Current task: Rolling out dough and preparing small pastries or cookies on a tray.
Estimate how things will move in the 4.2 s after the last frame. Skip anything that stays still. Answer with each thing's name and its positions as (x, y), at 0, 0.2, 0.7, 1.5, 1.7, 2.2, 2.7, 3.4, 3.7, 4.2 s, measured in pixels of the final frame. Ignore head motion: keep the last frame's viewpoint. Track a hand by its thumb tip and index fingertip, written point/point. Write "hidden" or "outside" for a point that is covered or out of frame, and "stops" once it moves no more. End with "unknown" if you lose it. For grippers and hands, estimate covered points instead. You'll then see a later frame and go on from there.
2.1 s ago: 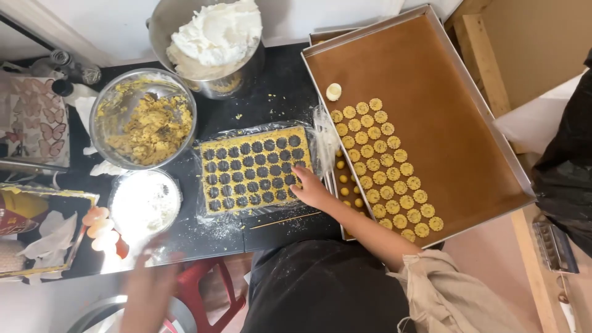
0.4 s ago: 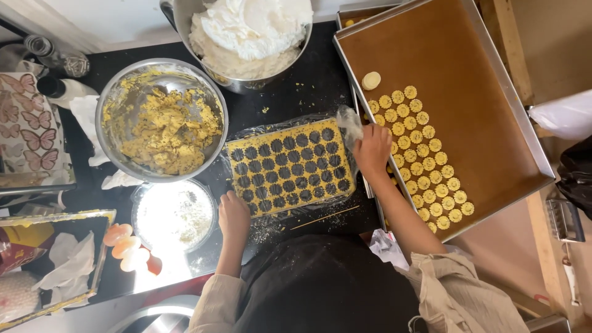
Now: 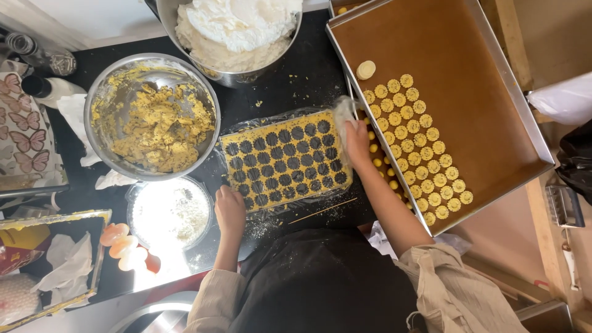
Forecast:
yellow cookie mold with round holes: (285, 163) (287, 163) (293, 166) (298, 163) (293, 160) stops
clear plastic sheet: (289, 162) (290, 163) (297, 166) (303, 166) (293, 159) (300, 164) (295, 169) (298, 164) (295, 163) (292, 164)
left hand: (236, 192)/(232, 192) (234, 188)/(230, 189) (238, 152)/(236, 147) (276, 113)/(278, 107) (310, 193)/(310, 184) (308, 248)/(310, 241) (300, 249)/(302, 245) (290, 228)/(291, 222) (280, 198)/(280, 193) (254, 96)/(250, 82)
right hand: (344, 125)/(347, 123) (341, 144)/(350, 140) (352, 184)/(352, 183) (326, 244)/(326, 242) (337, 239)/(339, 224) (349, 239)/(353, 215) (339, 250)/(336, 250) (347, 225)/(331, 222) (358, 229)/(339, 221) (310, 96)/(298, 82)

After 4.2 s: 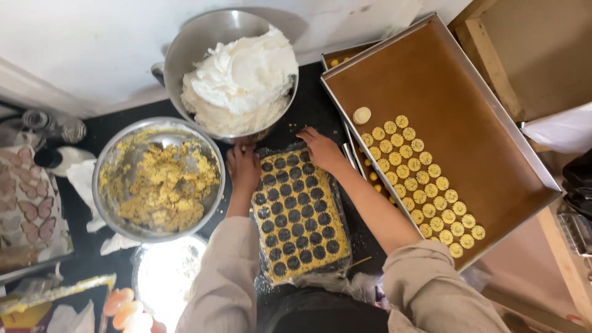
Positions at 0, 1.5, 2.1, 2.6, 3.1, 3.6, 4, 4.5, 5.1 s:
clear plastic sheet: (299, 217) (299, 213) (298, 212) (299, 211) (298, 209) (300, 203) (297, 205) (305, 204) (299, 196)
left hand: (257, 155)/(252, 143) (255, 152)/(250, 151) (252, 153)/(244, 148) (253, 153)/(248, 156) (255, 155)/(251, 155) (258, 176)/(245, 160) (289, 282)/(292, 271) (300, 295)/(302, 280) (248, 286)/(245, 278)
right hand: (310, 150)/(298, 138) (300, 139)/(304, 138) (308, 141)/(308, 138) (307, 140)/(308, 141) (308, 141)/(308, 140) (319, 147)/(325, 139) (341, 237)/(346, 237) (340, 285)/(333, 283) (303, 262)/(303, 255)

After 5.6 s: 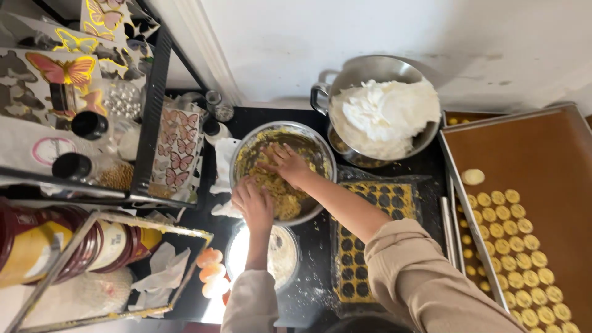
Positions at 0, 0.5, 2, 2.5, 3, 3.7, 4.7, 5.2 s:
large lump of yellow dough: hidden hidden hidden hidden (268, 164) (286, 165) (290, 164) (285, 155)
left hand: (265, 189)/(256, 177) (259, 183)/(247, 173) (253, 191)/(247, 180) (257, 187)/(247, 177) (255, 183)/(245, 174) (260, 159)/(270, 145) (272, 150)/(282, 140) (274, 144)/(281, 147)
right hand: (291, 181)/(254, 159) (282, 166)/(266, 164) (255, 203)/(249, 170) (260, 193)/(249, 171) (272, 165)/(270, 151) (287, 148)/(279, 153) (301, 134)/(289, 143) (291, 136)/(286, 141)

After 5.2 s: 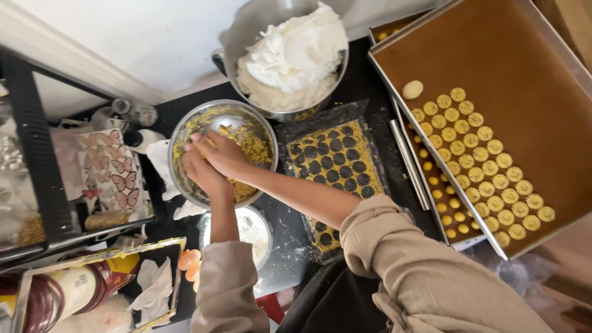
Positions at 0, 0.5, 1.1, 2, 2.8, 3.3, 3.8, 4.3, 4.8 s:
large lump of yellow dough: (207, 151) (344, 201) (356, 228) (359, 222) (356, 214) (361, 213) (368, 211) (371, 210) (366, 209)
left hand: (190, 145)/(202, 143) (289, 196)/(305, 189) (329, 212)/(330, 206) (344, 204)/(339, 194) (346, 199)/(335, 182) (386, 210)/(386, 187) (395, 202)/(386, 176) (379, 196)/(377, 176) (375, 200)/(374, 179)
right hand: (200, 131)/(205, 135) (329, 198)/(336, 194) (338, 223)/(331, 206) (351, 196)/(348, 177) (353, 190)/(354, 174) (408, 207)/(408, 195) (413, 225)/(407, 221) (369, 236)/(369, 230) (367, 227)/(367, 227)

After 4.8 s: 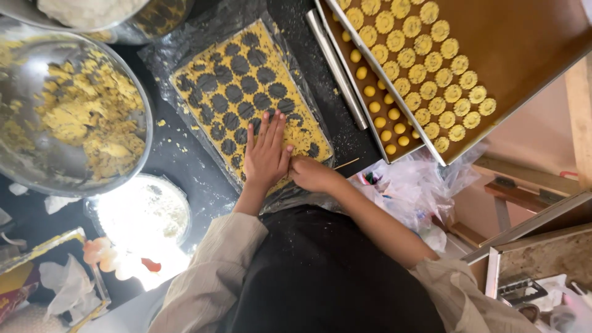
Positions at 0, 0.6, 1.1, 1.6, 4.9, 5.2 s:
large lump of yellow dough: (282, 153) (276, 164) (280, 160) (278, 166) hidden (298, 201)
left hand: (286, 144)/(279, 116) (278, 152)/(267, 121) (272, 156)/(257, 134) (228, 183)/(210, 154) unknown
right hand: (291, 171)/(291, 169) (273, 186)/(269, 181) (275, 163)/(280, 163) (267, 154)/(272, 154) (305, 137)/(306, 127) (322, 177)/(317, 173)

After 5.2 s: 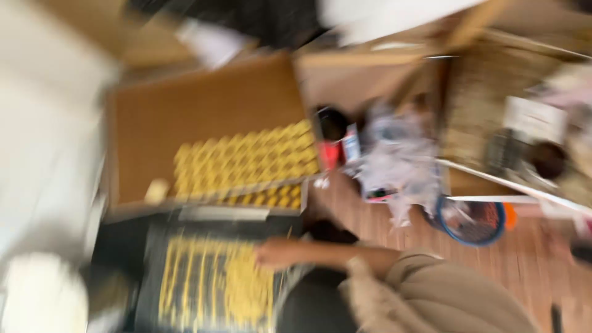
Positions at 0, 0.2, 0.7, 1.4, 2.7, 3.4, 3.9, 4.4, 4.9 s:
small handful of yellow dough: hidden hidden outside outside (258, 285) (254, 291) (250, 273) (249, 269) (249, 284)
left hand: (107, 323)/(115, 311) outside outside outside (253, 281)/(252, 283) (254, 288)/(249, 286) (248, 255)/(234, 251) (242, 251)/(227, 250) (244, 267)/(226, 267)
right hand: (261, 268)/(263, 267) (281, 272)/(284, 269) (269, 288)/(273, 285) (273, 291)/(277, 285) (282, 272)/(284, 268) (273, 290)/(265, 276) (281, 265)/(275, 259) (274, 264)/(273, 262) (255, 254)/(250, 249)

